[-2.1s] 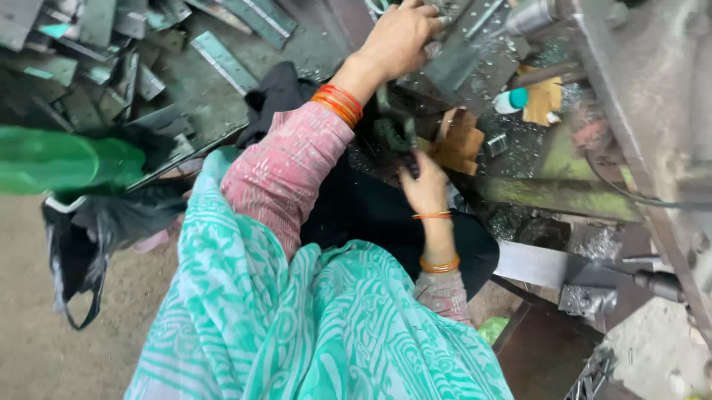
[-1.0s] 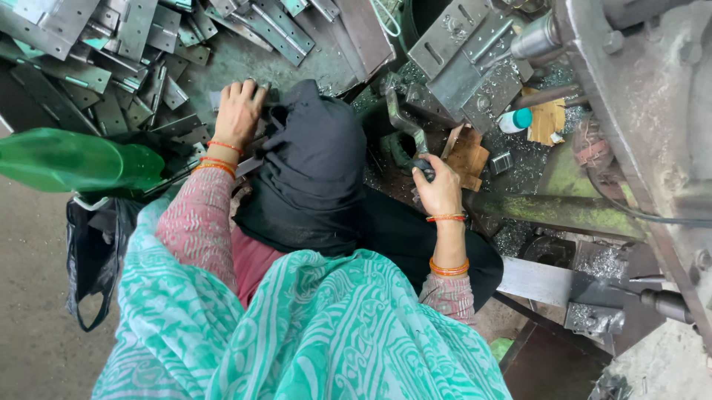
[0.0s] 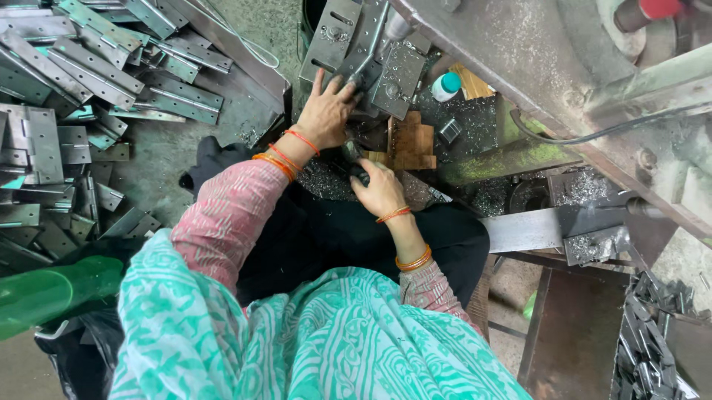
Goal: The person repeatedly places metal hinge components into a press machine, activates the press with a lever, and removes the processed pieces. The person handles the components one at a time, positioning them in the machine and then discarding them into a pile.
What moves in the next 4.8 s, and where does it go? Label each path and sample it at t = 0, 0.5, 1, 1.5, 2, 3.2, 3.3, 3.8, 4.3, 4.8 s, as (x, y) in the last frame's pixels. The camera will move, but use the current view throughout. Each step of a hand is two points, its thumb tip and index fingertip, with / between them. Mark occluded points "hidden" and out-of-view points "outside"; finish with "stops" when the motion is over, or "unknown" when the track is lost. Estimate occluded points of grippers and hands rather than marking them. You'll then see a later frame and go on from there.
bent metal lever with black grip: (350, 150) (348, 149) (344, 162) (345, 179) (343, 165) (344, 162) (344, 162) (349, 171) (338, 185) (344, 159)
steel hinge: (368, 50) (362, 52) (356, 55) (355, 55) (345, 60) (351, 57) (355, 55) (358, 51) (352, 55) (352, 51)
left hand: (349, 131)/(357, 92) (342, 124)/(357, 87) (345, 124)/(363, 96) (350, 118)/(368, 95) (346, 94)/(344, 88) (354, 93)/(352, 88) (358, 90)/(355, 87) (357, 90)/(358, 72) (356, 82)/(353, 70) (351, 89)/(347, 84)
right hand: (352, 178)/(358, 160) (347, 185)/(354, 165) (342, 206)/(345, 178) (336, 216)/(340, 194) (344, 200)/(351, 176) (347, 198)/(351, 178) (349, 196)/(355, 179) (343, 212)/(348, 188) (331, 219)/(335, 198) (347, 191)/(354, 172)

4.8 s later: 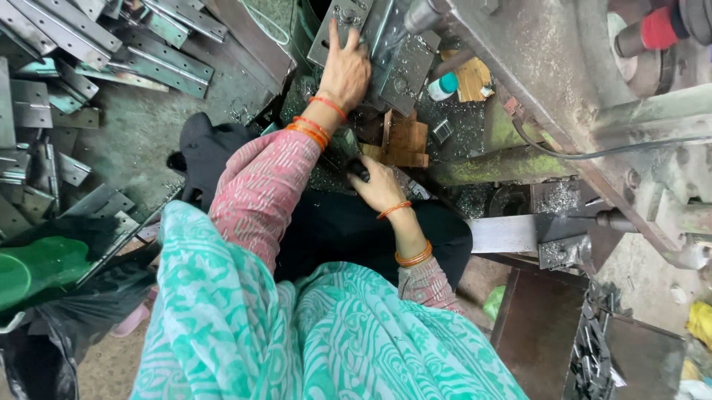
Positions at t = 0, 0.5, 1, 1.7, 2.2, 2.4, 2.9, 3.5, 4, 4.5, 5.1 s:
bent metal lever with black grip: (349, 144) (353, 142) (356, 144) (356, 144) (354, 152) (347, 168) (352, 147) (350, 150) (347, 164) (347, 168) (328, 132)
steel hinge: (383, 33) (372, 67) (382, 94) (376, 70) (380, 70) (378, 69) (382, 57) (383, 47) (382, 48) (386, 35) hidden
left hand: (363, 71)/(358, 65) (353, 102)/(350, 92) (357, 78)/(363, 64) (357, 107)/(353, 82) (357, 102)/(362, 77) (355, 96)/(364, 75) (361, 83)/(361, 73) (363, 75)/(362, 69) (365, 82)/(367, 63) (371, 64)/(370, 44) (251, 40)/(242, 22)
right hand: (351, 178)/(358, 158) (351, 171)/(361, 151) (389, 131)/(400, 113) (366, 122)/(370, 89) (350, 197)/(356, 169) (339, 204)/(345, 180) (353, 182)/(360, 163) (352, 187)/(359, 164) (338, 201)/(343, 178) (336, 200)/(344, 177) (344, 175)/(350, 152)

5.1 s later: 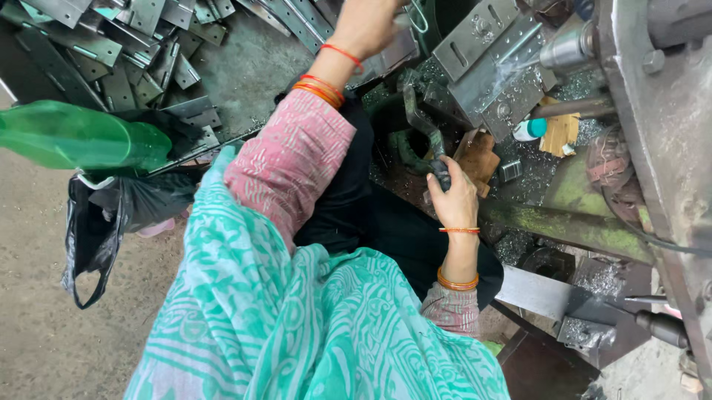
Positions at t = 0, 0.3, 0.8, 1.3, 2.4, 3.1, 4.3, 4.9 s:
bent metal lever with black grip: (431, 133) (429, 129) (432, 129) (439, 136) (446, 148) (426, 169) (418, 169) (429, 158)
steel hinge: (300, 22) (305, 23) (290, 56) (267, 71) (502, 68) (504, 79) (509, 73) (506, 73)
left hand: (406, 23)/(406, 4) (303, 29)/(310, 14) (295, 60)/(296, 50) (272, 60)/(266, 51) (472, 110)/(474, 100) (475, 109)/(475, 97) (487, 91)/(489, 82) (492, 83)/(498, 67)
right hand: (431, 178)/(444, 160) (432, 170)/(442, 155) (434, 169)/(443, 154) (439, 173)/(447, 158) (432, 182)/(448, 159) (404, 200)/(418, 182) (396, 198)/(412, 180) (416, 188)/(429, 173)

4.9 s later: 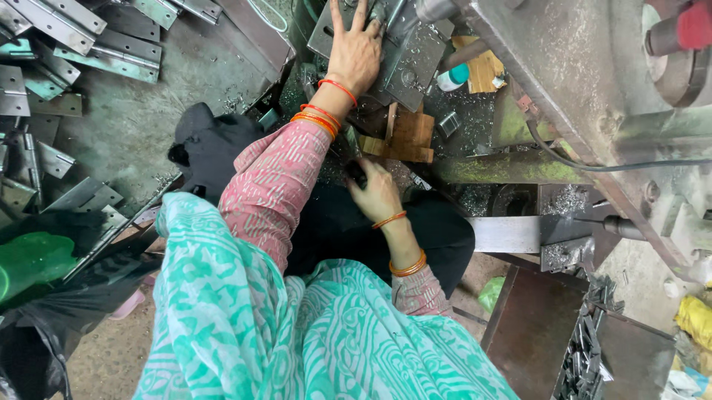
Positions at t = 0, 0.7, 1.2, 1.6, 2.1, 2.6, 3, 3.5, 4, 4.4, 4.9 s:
bent metal lever with black grip: (352, 144) (352, 141) (354, 137) (358, 141) (358, 141) (356, 136) (351, 150) (348, 164) (353, 155) (355, 151) (348, 165)
steel hinge: (395, 22) (392, 21) (380, 57) (400, 95) (382, 69) (386, 53) (388, 47) (391, 39) (396, 30) (399, 28) (400, 22)
left hand: (378, 44)/(378, 24) (370, 57)/(365, 46) (360, 89)/(359, 71) (367, 91)/(376, 71) (350, 63)/(355, 18) (363, 82)/(366, 64) (368, 73)/(368, 55) (369, 67)/(367, 55) (378, 53)/(380, 35) (377, 66)/(377, 45) (383, 52)/(384, 28)
right hand: (349, 182)/(356, 161) (352, 179)/(360, 157) (355, 176)/(362, 155) (379, 151)/(397, 126) (400, 110)/(404, 96) (358, 184)/(365, 152) (342, 190)/(350, 165) (333, 201)/(339, 178) (344, 192)/(354, 172) (347, 188)/(352, 167) (336, 199)/(340, 178)

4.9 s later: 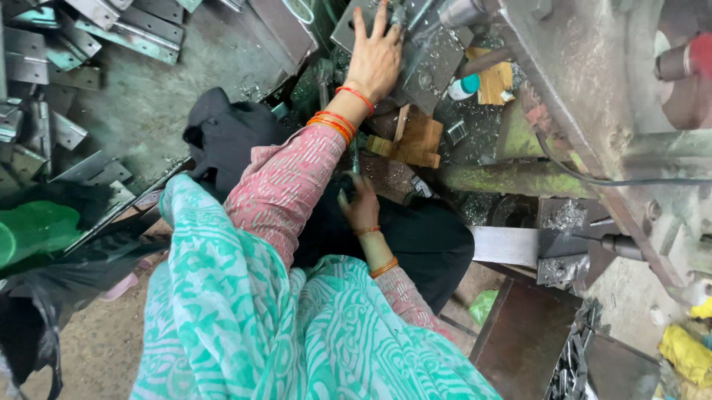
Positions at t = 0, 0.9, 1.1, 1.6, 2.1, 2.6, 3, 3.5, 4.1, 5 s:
bent metal lever with black grip: (355, 158) (338, 115) (341, 114) (353, 116) (366, 133) (369, 128) (357, 146) (354, 146) (357, 136) (353, 145)
steel hinge: (145, 34) (117, 32) (133, 27) (187, 32) (415, 30) (418, 27) (413, 24) (407, 14) (411, 8) (415, 4)
left hand: (399, 49)/(401, 27) (135, 41)/(129, 28) (147, 43)/(143, 37) (192, 29)/(182, 22) (376, 103)/(373, 76) (372, 86)/(400, 63) (382, 77)/(388, 60) (383, 55)/(379, 48) (388, 51)/(385, 46) (396, 36)/(397, 20)
right hand: (341, 190)/(346, 169) (352, 158)/(357, 139) (353, 159)/(358, 140) (359, 159)/(363, 141) (364, 161)/(373, 141) (362, 167)/(370, 145) (341, 189)/(348, 167) (342, 182)/(348, 160) (353, 173)/(362, 153) (339, 182)/(347, 161)

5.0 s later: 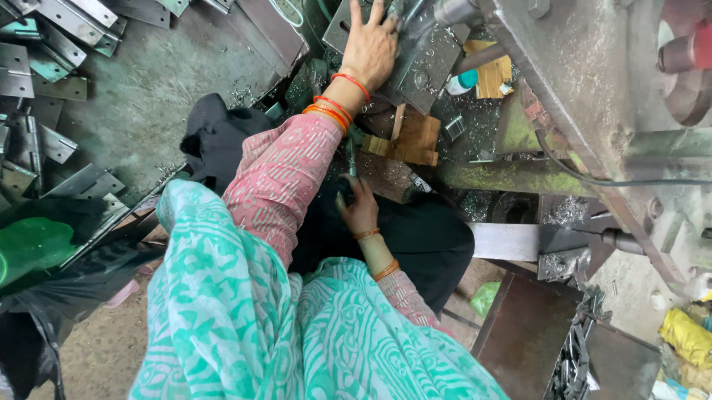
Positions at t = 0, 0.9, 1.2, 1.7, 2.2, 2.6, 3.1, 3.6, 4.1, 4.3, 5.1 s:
bent metal lever with black grip: (350, 159) (359, 143) (362, 151) (362, 151) (362, 151) (357, 161) (355, 158) (353, 155) (358, 151) (355, 163) (353, 155)
steel hinge: (412, 20) (392, 61) (396, 84) (426, 72) (390, 69) (399, 63) (397, 54) (395, 40) (396, 46) (398, 43) (406, 28)
left hand: (392, 46)/(392, 29) (363, 102)/(362, 85) (369, 87)/(376, 70) (383, 49)/(387, 22) (367, 106)/(370, 73) (370, 85)/(376, 70) (371, 85)/(373, 68) (373, 74)/(370, 65) (372, 80)/(370, 70) (372, 79)/(374, 67) (380, 74)/(383, 48)
right hand: (337, 196)/(345, 175) (357, 174)/(364, 155) (370, 163)/(380, 145) (432, 110)/(443, 104) (377, 141)/(386, 120) (346, 200)/(356, 177) (341, 197)/(349, 174) (350, 193)/(357, 173) (358, 188)/(368, 167) (349, 197)/(359, 175) (340, 195)/(354, 172)

